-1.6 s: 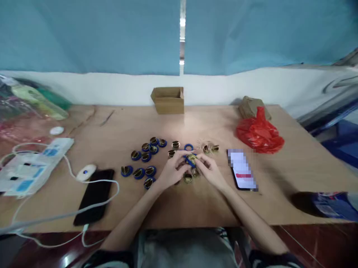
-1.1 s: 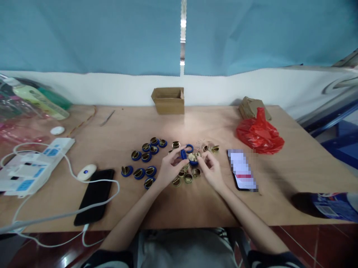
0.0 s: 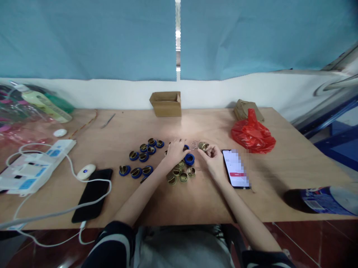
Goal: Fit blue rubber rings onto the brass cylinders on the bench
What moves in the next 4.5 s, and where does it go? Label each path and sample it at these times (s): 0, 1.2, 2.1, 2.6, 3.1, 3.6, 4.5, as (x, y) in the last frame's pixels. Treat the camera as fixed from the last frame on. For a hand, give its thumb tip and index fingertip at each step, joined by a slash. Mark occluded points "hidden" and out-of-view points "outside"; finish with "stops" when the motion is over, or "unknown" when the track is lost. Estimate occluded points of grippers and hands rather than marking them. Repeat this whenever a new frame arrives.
brass cylinder: (203, 146) (192, 156) (180, 150) (186, 156) (185, 151) (171, 149) (167, 154)
left hand: (189, 149)/(187, 142) (193, 161)/(199, 151) (188, 152)/(184, 149) (192, 157)/(190, 153) (188, 154)/(187, 146) (176, 144)/(179, 141) (153, 151)/(151, 145)
right hand: (199, 149)/(207, 152) (193, 154)/(200, 162) (198, 152)/(193, 146) (201, 151)/(196, 146) (194, 151)/(193, 150) (203, 153)/(202, 158) (202, 153)/(199, 155)

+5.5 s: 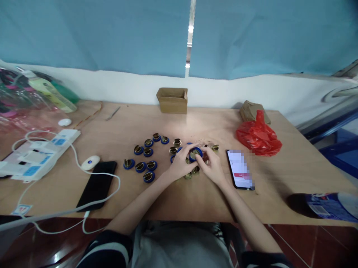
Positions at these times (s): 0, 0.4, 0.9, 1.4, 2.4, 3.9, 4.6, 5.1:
left hand: (197, 159)/(199, 146) (197, 158)/(199, 148) (198, 158)/(198, 147) (198, 160)/(201, 149) (191, 149)/(196, 140) (199, 157)/(200, 143) (195, 152)/(199, 147) (196, 154)/(199, 146)
right hand: (197, 155)/(196, 151) (201, 152)/(200, 148) (199, 154)/(199, 147) (201, 153)/(202, 152) (199, 152)/(201, 155) (203, 149)/(205, 152) (195, 156)/(199, 158) (198, 155)/(199, 159)

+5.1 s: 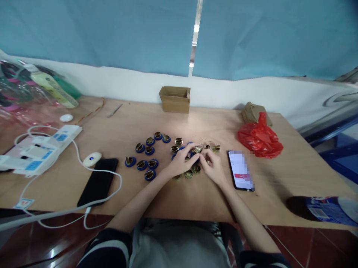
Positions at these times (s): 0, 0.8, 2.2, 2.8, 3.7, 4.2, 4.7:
brass cylinder: (196, 150) (189, 142) (171, 162) (172, 165) stops
blue rubber ring: (153, 165) (153, 165) hidden (155, 164) (160, 154) (200, 147) (197, 147)
brass cylinder: (152, 163) (152, 163) hidden hidden (159, 153) (199, 149) (198, 149)
left hand: (198, 154)/(201, 146) (191, 146)/(190, 138) (171, 164)/(170, 161) (157, 158)/(155, 151) (158, 152)/(160, 153) (199, 148)/(195, 150) (199, 154)/(199, 143)
right hand: (200, 155)/(201, 159) (212, 146)/(211, 152) (211, 144)/(208, 147) (208, 148)/(205, 150) (208, 147)/(204, 147) (202, 149)/(199, 145) (202, 149)/(202, 145)

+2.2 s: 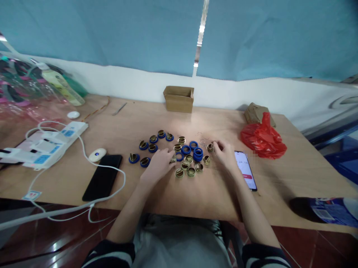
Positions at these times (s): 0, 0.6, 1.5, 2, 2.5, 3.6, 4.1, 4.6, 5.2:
blue rubber ring: hidden (158, 162) (164, 151) (203, 145) (200, 145) (199, 147) stops
brass cylinder: hidden hidden (162, 150) (202, 148) (201, 147) (200, 149) (200, 151) (201, 151) (202, 148)
left hand: (173, 161)/(173, 159) (160, 155)/(158, 149) (161, 150)/(163, 151) (202, 146)/(198, 148) (202, 152)/(202, 141) (203, 151)/(198, 148) (201, 153)/(201, 146) (198, 151)/(201, 146) (200, 154)/(198, 147)
right hand: (214, 143)/(210, 146) (211, 147)/(208, 149) (210, 146)/(207, 146) (205, 147)/(202, 143) (205, 148)/(205, 144) (204, 152)/(203, 146) (205, 152)/(204, 149) (204, 152)/(202, 149) (205, 151)/(205, 146)

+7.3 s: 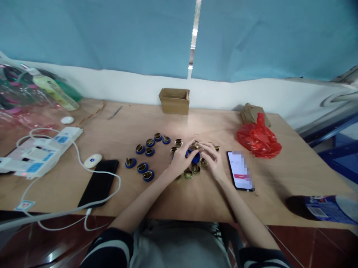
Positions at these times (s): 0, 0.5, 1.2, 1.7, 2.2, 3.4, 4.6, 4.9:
brass cylinder: (196, 145) (196, 151) (198, 154) (200, 155) (177, 146) (168, 155) stops
blue rubber ring: (149, 152) (149, 152) (149, 152) (149, 152) (149, 152) (152, 151) (194, 152) (194, 152)
brass cylinder: (149, 150) (149, 150) (149, 150) (149, 150) (149, 150) hidden (193, 155) (194, 155)
left hand: (196, 151)/(196, 140) (196, 154)/(198, 145) (196, 156)/(202, 148) (196, 158)/(204, 150) (179, 149)/(179, 140) (153, 152)/(153, 150) (194, 159)/(194, 153) (194, 158)/(192, 154)
right hand: (200, 153)/(198, 146) (200, 152)/(201, 148) (200, 151)/(200, 157) (201, 150)/(206, 158) (213, 140)/(210, 150) (206, 151)/(203, 151) (199, 159)/(197, 154) (196, 161)/(197, 153)

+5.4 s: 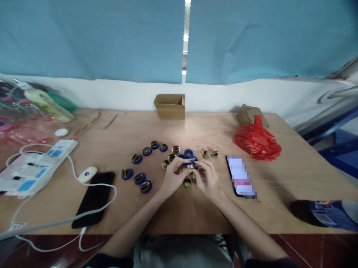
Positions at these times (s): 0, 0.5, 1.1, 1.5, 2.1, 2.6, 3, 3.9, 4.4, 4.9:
brass cylinder: (190, 166) (191, 166) (194, 164) (192, 162) (192, 165) (191, 161) (195, 155) (186, 163) (189, 166) (192, 170)
left hand: (192, 169)/(189, 164) (192, 170)/(189, 164) (188, 168)/(190, 163) (187, 168)/(189, 164) (188, 169)/(186, 165) (186, 167)/(186, 164) (186, 166)/(183, 162) (183, 159)/(182, 167) (190, 168)/(187, 170) (192, 174)/(188, 166)
right hand: (196, 169)/(195, 162) (197, 167)/(194, 162) (197, 167)/(194, 164) (196, 168)/(194, 164) (194, 167)/(196, 163) (196, 163)/(197, 167) (206, 156)/(199, 152) (191, 181)/(182, 174) (194, 167)/(193, 167) (197, 169)/(191, 160)

